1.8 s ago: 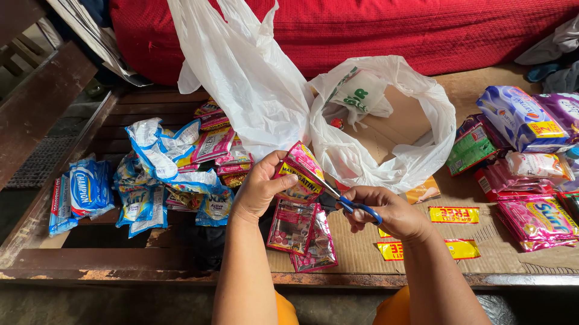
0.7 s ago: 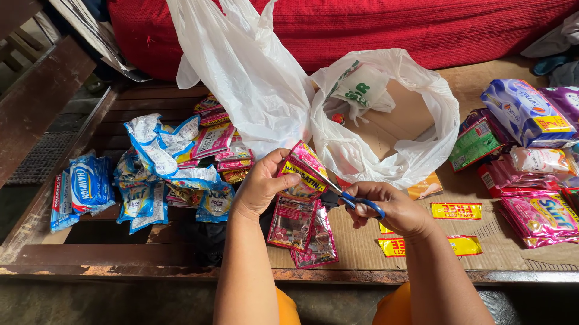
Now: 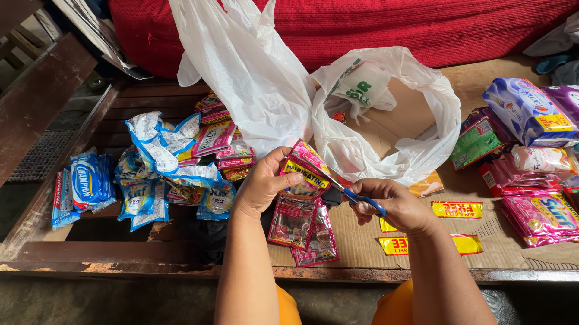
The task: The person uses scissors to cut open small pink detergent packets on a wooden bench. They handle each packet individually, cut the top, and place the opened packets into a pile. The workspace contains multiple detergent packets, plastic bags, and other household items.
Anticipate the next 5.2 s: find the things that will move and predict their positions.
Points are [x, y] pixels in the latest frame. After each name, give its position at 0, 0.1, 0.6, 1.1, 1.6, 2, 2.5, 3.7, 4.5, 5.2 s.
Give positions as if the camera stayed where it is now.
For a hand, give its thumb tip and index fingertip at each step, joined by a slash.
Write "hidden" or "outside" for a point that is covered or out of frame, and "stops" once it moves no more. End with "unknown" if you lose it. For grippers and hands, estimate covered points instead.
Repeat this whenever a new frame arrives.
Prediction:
blue-handled scissors: [346, 192] [346, 192] [345, 193] [344, 193] [343, 195] [343, 196] [341, 196] [347, 178] [382, 155] [352, 198]
pink Surf detergent packet: [303, 181] [303, 181] [303, 181] [306, 183] [310, 188] [312, 192] [313, 193] [315, 185] [320, 163] [284, 187]
pink Surf detergent packet: [309, 157] [309, 157] [309, 157] [313, 160] [317, 164] [319, 168] [320, 172] [320, 151] stops
left hand: [300, 177]/[304, 155] [300, 177]/[304, 156] [300, 178]/[304, 154] [304, 181]/[308, 159] [308, 187]/[312, 165] [311, 192]/[316, 170] [311, 192]/[314, 173] [318, 183]/[316, 169] [308, 180]/[313, 175] [288, 176]/[292, 157]
right hand: [359, 206]/[350, 202] [360, 207]/[351, 201] [360, 210]/[352, 205] [359, 209]/[351, 203] [357, 209]/[346, 202] [356, 209]/[349, 205] [351, 210]/[353, 199] [338, 190]/[347, 158] [376, 165]/[381, 153] [372, 207]/[354, 211]

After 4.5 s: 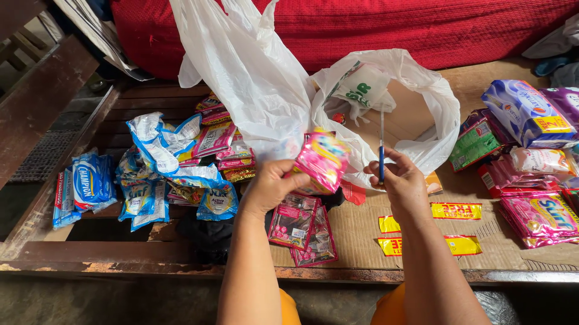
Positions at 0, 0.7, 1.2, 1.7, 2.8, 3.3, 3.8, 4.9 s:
blue-handled scissors: [382, 155] [352, 197] [348, 198] [345, 197] [343, 196] [340, 195] stops
pink Surf detergent packet: [320, 162] [284, 186] [286, 187] [291, 189] [292, 190] [294, 192] [293, 192] [301, 199]
pink Surf detergent packet: hidden [288, 150] [293, 149] [299, 151] [300, 153] [302, 154] [303, 152] [316, 165]
left hand: [308, 179]/[313, 174] [288, 175]/[292, 156] [289, 176]/[294, 155] [295, 179]/[299, 156] [296, 179]/[299, 156] [298, 179]/[302, 159] [298, 180]/[302, 158] [308, 191]/[313, 163]
right hand: [376, 165]/[380, 153] [371, 207]/[353, 210] [364, 211]/[349, 210] [357, 209]/[348, 209] [354, 207]/[348, 207] [349, 208]/[343, 206] stops

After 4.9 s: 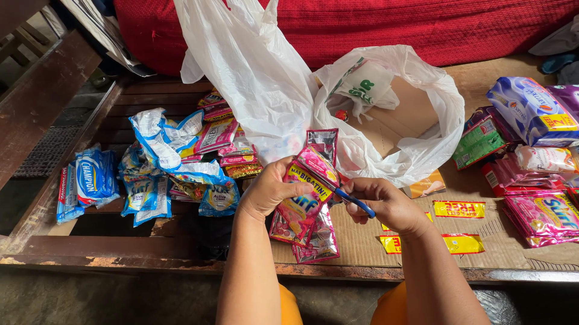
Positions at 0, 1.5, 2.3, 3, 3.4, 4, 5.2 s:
blue-handled scissors: [340, 192] [346, 194] [358, 185] [344, 188] hidden hidden hidden
black studded cloth: [212, 235] [212, 235] [212, 235] [212, 235] [212, 235] [282, 191] [249, 216]
pink Surf detergent packet: [303, 198] [307, 211] [276, 165] [280, 159] [273, 149] [271, 148] [312, 152]
pink Surf detergent packet: [318, 163] [331, 177] [349, 182] stops
left hand: [310, 189]/[315, 161] [318, 203]/[326, 184] [263, 149]/[262, 144] [269, 150]/[274, 146] [252, 147]/[258, 137] [251, 145]/[263, 132] [286, 158]/[308, 137]
right hand: [348, 206]/[345, 205] [353, 207]/[349, 202] [356, 194]/[366, 178] [350, 196]/[352, 191] [321, 191]/[321, 176] [340, 161]/[342, 161] [315, 180]/[313, 170]

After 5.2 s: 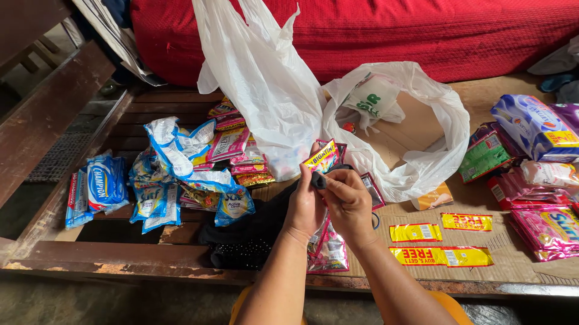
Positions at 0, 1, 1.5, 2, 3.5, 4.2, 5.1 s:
black studded cloth: [264, 221] [262, 222] [258, 227] [263, 223] [321, 190] [321, 192] [330, 193]
pink Surf detergent packet: [322, 161] [338, 184] [331, 185] [328, 163] [293, 172] [290, 180] [283, 183]
pink Surf detergent packet: [318, 238] [318, 238] [318, 238] [318, 238] [318, 238] [318, 238] [305, 194]
pink Surf detergent packet: [332, 252] [332, 252] [332, 252] [332, 252] [332, 252] [332, 252] [305, 220]
left hand: [298, 167]/[318, 147] [330, 178]/[338, 159] [323, 171]/[301, 151] [300, 163]/[336, 166] [285, 167]/[281, 153] [284, 189]/[278, 181] [299, 181]/[301, 180]
right hand: [325, 188]/[323, 178] [366, 166]/[365, 164] [339, 183]/[338, 179] [324, 192]/[329, 186] [348, 175]/[349, 172] [349, 177]/[348, 176] [340, 178]/[342, 177]

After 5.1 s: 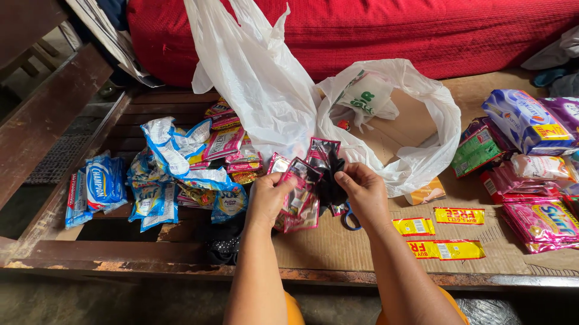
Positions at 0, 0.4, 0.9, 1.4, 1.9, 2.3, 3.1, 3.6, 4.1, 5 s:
black studded cloth: [327, 190] [248, 233] [252, 232] [236, 236] [242, 234] [244, 234] [275, 225] [249, 231] [249, 231] [318, 210]
pink Surf detergent packet: [299, 187] [310, 185] [316, 178] [305, 174] [301, 176] [316, 184] [281, 197] stops
pink Surf detergent packet: [302, 215] [315, 209] [330, 202] [321, 205] [318, 200] [319, 207] [270, 160] [313, 174] [313, 175] [269, 166]
left hand: [297, 178]/[299, 177] [309, 170]/[317, 174] [318, 174]/[327, 172] [283, 162]/[294, 160] [307, 167]/[292, 155] [315, 173]/[329, 177] [252, 161]/[262, 155] [309, 171]/[325, 175] [310, 172]/[325, 174] [257, 170]/[249, 147]
right hand: [338, 174]/[340, 174] [323, 179]/[327, 176] [338, 169]/[343, 167] [343, 173]/[347, 173] [336, 183]/[339, 180] [336, 185]/[339, 184] [351, 179]/[354, 176] [322, 185]/[327, 181] [323, 185]/[329, 180] [352, 170]/[356, 170]

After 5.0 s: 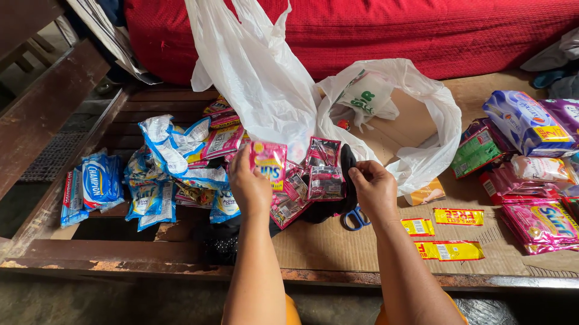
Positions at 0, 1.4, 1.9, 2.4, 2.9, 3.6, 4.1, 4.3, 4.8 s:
black studded cloth: [317, 209] [253, 230] [253, 230] [251, 230] [247, 232] [254, 229] [246, 230] [239, 230] [249, 233]
pink Surf detergent packet: [268, 165] [273, 186] [273, 186] [273, 186] [273, 186] [273, 186] [273, 186] hidden hidden
pink Surf detergent packet: [326, 183] [320, 178] [305, 183] [308, 180] [326, 186] [317, 170] [297, 167] [288, 172] [276, 186]
left hand: [256, 168]/[248, 146] [316, 166]/[314, 155] [305, 167]/[322, 151] [307, 169]/[330, 167] [306, 165]/[320, 154] [304, 169]/[316, 154] [303, 164]/[301, 154] [298, 181]/[280, 153] [322, 181]/[328, 164]
right hand: [352, 170]/[355, 169] [326, 181]/[326, 179] [321, 185]/[324, 183] [319, 187]/[324, 183] [353, 171]/[351, 171] [318, 192]/[318, 189] [362, 164]/[362, 164] [358, 166]/[358, 165] [358, 168]/[358, 167]

